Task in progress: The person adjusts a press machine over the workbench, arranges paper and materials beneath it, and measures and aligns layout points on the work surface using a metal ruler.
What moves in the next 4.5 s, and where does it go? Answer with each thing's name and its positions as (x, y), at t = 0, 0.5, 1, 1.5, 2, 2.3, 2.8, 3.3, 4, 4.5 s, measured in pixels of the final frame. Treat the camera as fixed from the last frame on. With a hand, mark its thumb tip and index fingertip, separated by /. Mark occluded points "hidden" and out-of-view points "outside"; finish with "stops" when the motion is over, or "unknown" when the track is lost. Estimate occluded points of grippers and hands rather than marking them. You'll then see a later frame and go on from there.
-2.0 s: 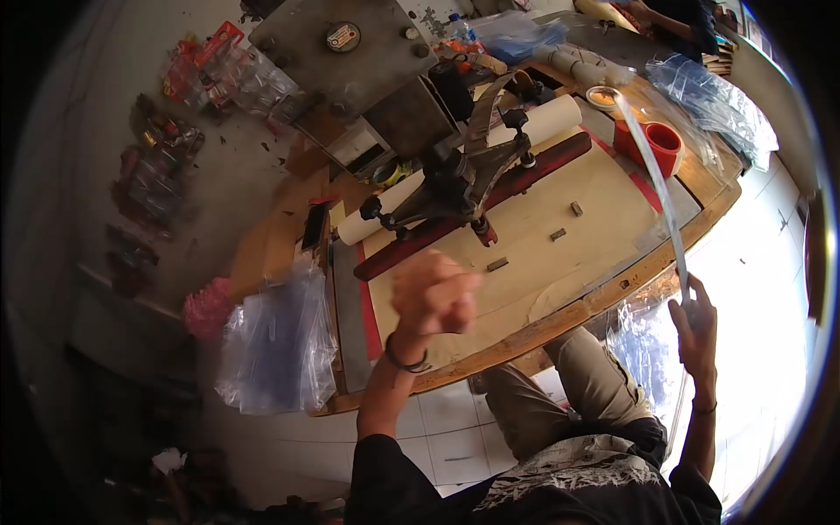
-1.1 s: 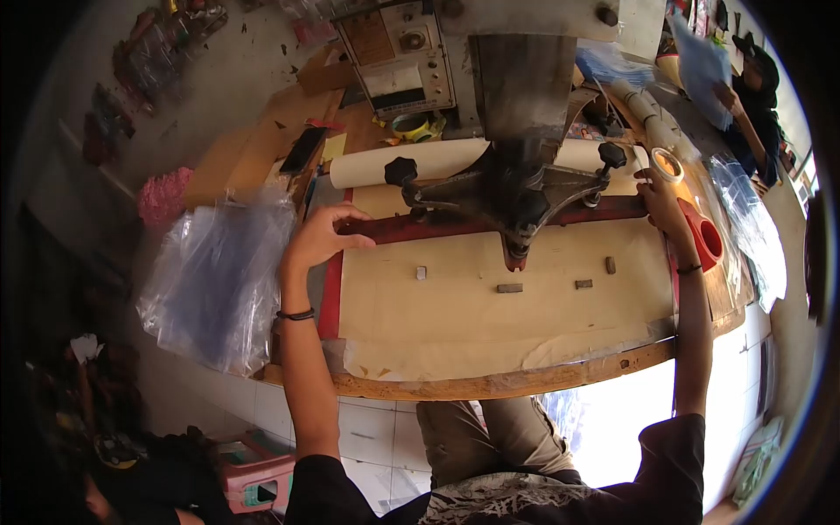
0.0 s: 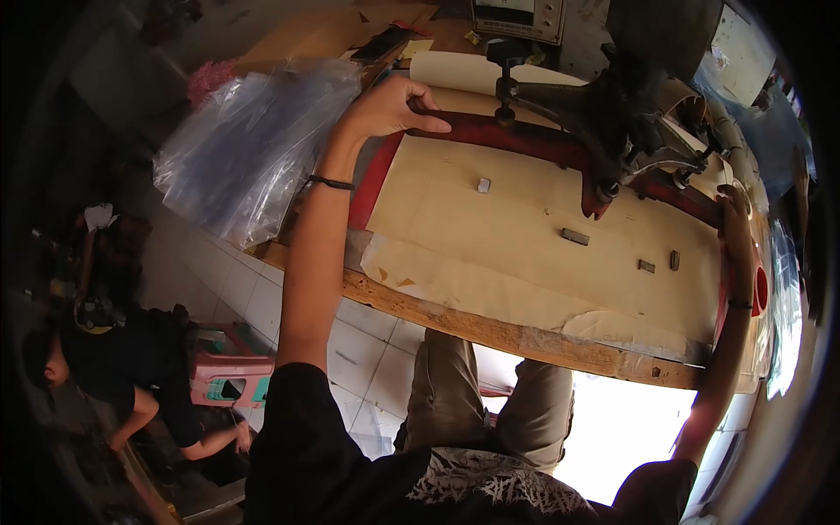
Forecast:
long metal ruler: (726, 181) (730, 179) (728, 179) (729, 203) (734, 200) (731, 199) (732, 199) (732, 200) (739, 204) (733, 198)
left hand: (449, 125)/(427, 119) (427, 80)/(431, 77) (449, 112)/(438, 83) (436, 97)/(412, 43) (432, 102)/(427, 78) (421, 80)/(412, 48) (425, 97)/(444, 81) (410, 94)/(421, 58) (415, 98)/(432, 87) (418, 99)/(433, 91)
right hand: (720, 195)/(716, 186) (724, 197)/(719, 188) (720, 191)/(717, 191) (723, 185)/(718, 198) (739, 182)/(725, 199) (736, 181)/(725, 196) (739, 181)/(729, 199) (737, 182)/(728, 196) (736, 188)/(737, 197) (729, 186)/(731, 203)

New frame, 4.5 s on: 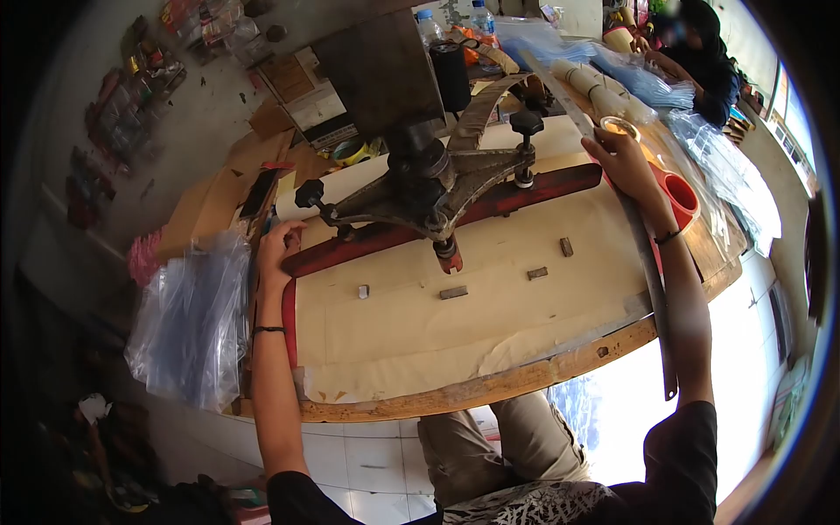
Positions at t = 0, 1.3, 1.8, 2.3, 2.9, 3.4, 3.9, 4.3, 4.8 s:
long metal ruler: (596, 144) (631, 134) (610, 164) (648, 153) (628, 151) (615, 166) (630, 158) (665, 141) (680, 122)
right hand: (584, 139)/(599, 149) (617, 112)/(617, 109) (596, 140)/(586, 114) (640, 109)/(631, 94) (618, 117)/(612, 102) (599, 142)/(591, 105) (653, 117)/(631, 90) (646, 109)/(644, 78) (670, 100)/(650, 88)

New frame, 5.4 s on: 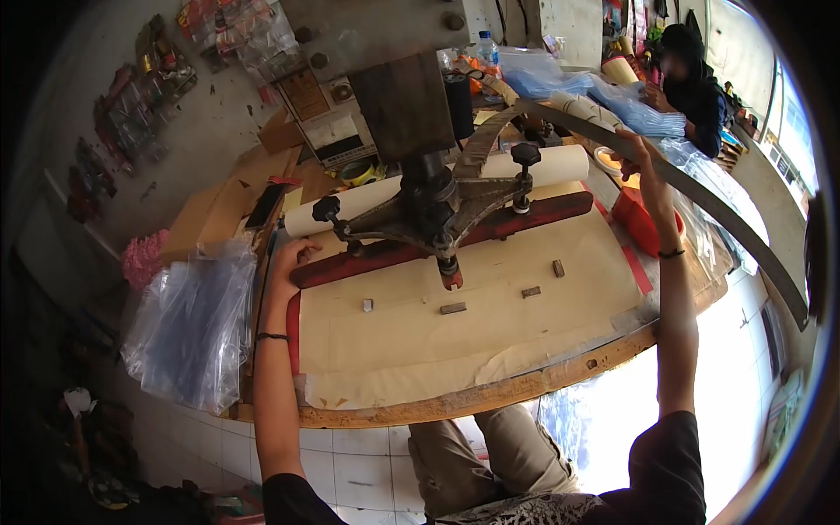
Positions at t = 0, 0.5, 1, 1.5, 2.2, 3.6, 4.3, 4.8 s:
long metal ruler: (656, 163) (648, 172) (648, 171) (638, 165) (634, 166) (625, 179) stops
right hand: (639, 138)/(617, 133) (619, 143)/(603, 135) (617, 146)/(602, 135) (614, 143)/(601, 130) (612, 143)/(601, 131) (598, 153)/(588, 141) (603, 150)/(594, 138) (595, 153)/(587, 143)

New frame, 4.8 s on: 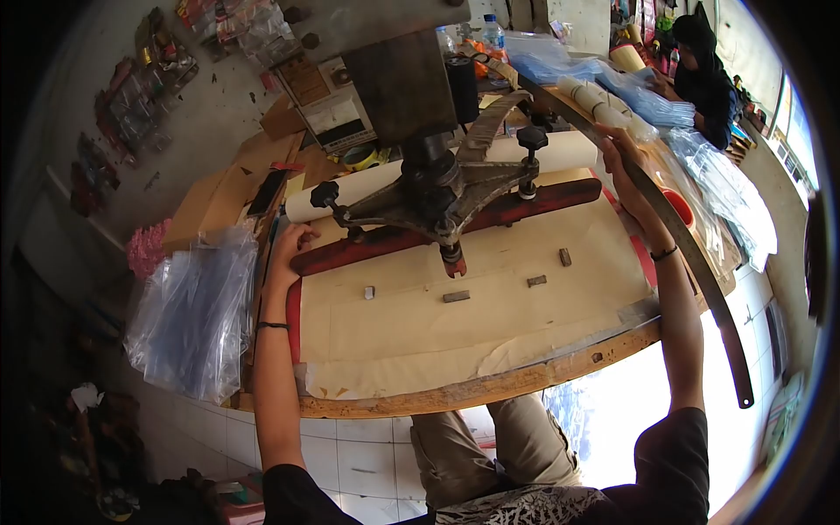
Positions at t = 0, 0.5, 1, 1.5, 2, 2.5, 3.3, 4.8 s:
long metal ruler: (634, 168) (634, 166) (643, 164) (648, 171) (660, 177) (664, 176) (666, 167) (658, 165)
right hand: (604, 139)/(596, 128) (609, 136)/(599, 125) (616, 138)/(601, 130) (622, 131)/(607, 119) (629, 129)/(615, 119) (635, 127)/(624, 113) (649, 121)/(637, 104) (630, 126)/(617, 119)

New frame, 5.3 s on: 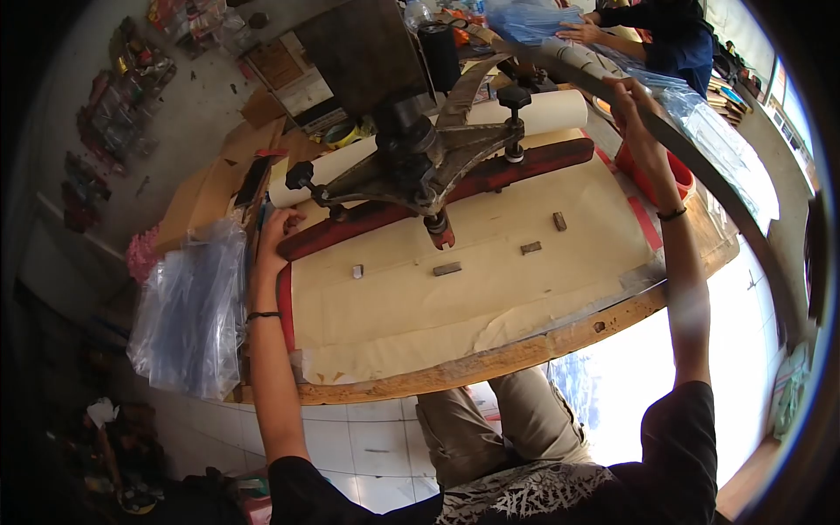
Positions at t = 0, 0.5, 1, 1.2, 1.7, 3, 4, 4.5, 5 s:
long metal ruler: (656, 125) (663, 122) (648, 130) (648, 124) (648, 119) (638, 136) (628, 137) (632, 135) (636, 121)
left hand: (293, 227)/(302, 217) (292, 228)/(301, 217) (293, 228)/(301, 217) (293, 229)/(301, 218) (299, 225)/(301, 215) (296, 230)/(291, 195) stops
right hand: (622, 83)/(604, 80) (641, 75)/(628, 62) (612, 87)/(597, 84) (618, 81)/(602, 75) (625, 81)/(608, 71) (598, 97)/(586, 91) (598, 102)/(587, 93) (602, 97)/(592, 89) (607, 99)/(598, 91)

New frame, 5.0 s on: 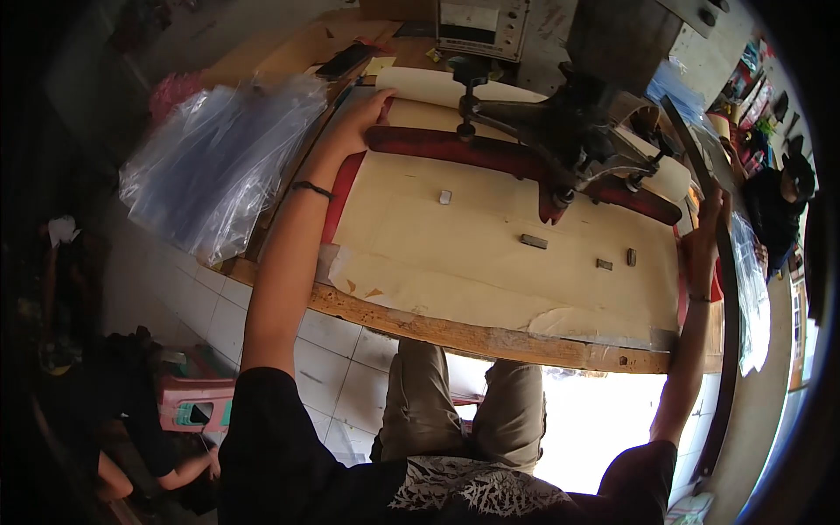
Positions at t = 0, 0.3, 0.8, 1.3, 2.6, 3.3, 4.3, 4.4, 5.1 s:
long metal ruler: (721, 223) (711, 212) (712, 213) (706, 218) (715, 225) (719, 232) (712, 227) (712, 228) (665, 481)
left hand: (390, 130)/(398, 91) (387, 132)/(398, 92) (392, 130)/(402, 106) (392, 130)/(402, 110) (382, 124)/(401, 108) (382, 123)/(397, 109) (384, 129)/(395, 118) stops
right hand: (712, 193)/(706, 182) (709, 193)/(704, 179) (705, 190)/(699, 180) (700, 189)/(693, 178) (710, 190)/(702, 176) (719, 190)/(708, 178) (714, 199)/(705, 185) (722, 204)/(710, 191) (663, 427)/(685, 406)

